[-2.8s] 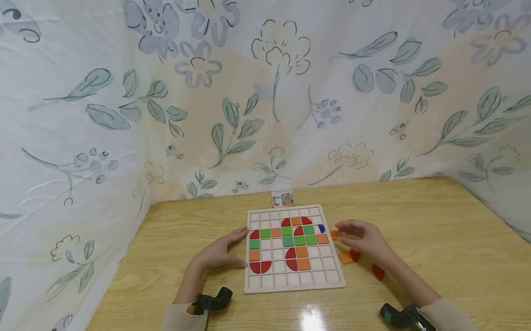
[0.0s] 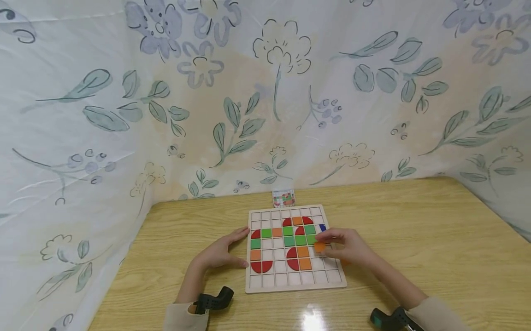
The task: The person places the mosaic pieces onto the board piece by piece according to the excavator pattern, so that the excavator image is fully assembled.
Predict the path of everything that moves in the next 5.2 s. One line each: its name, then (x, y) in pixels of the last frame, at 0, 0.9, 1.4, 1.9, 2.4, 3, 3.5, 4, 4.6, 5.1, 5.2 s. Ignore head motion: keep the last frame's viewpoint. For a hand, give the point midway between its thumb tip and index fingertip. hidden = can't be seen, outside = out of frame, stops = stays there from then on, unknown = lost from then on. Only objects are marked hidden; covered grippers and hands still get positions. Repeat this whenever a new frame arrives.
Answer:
orange square tile: hidden hidden hidden (346, 256) (327, 256) (317, 261) stops
right hand: (320, 247) (314, 252) (329, 245) (345, 256) (325, 258) (314, 263) (343, 246) (354, 254) (352, 252) (351, 250) (348, 249)

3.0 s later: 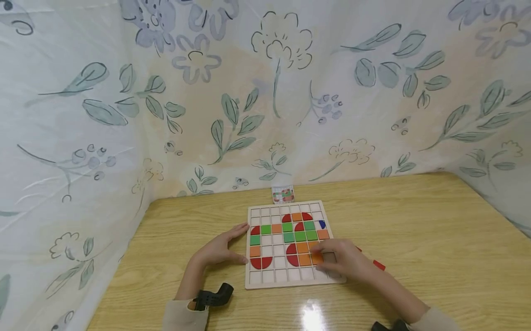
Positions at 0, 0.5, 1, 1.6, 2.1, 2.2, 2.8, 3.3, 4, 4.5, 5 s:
red quarter-circle tile: (358, 249) (357, 251) (355, 252) (353, 248) (353, 247) (352, 246) (326, 245) stops
red quarter-circle tile: (379, 266) (379, 266) (379, 266) (379, 266) (379, 266) (379, 266) (379, 266) (379, 266) (368, 266) (368, 267) (343, 255)
right hand: (315, 261) (343, 243) (354, 251) (352, 249) (351, 247) (348, 246) (324, 245) (348, 241) (362, 263) (364, 266) (340, 258)

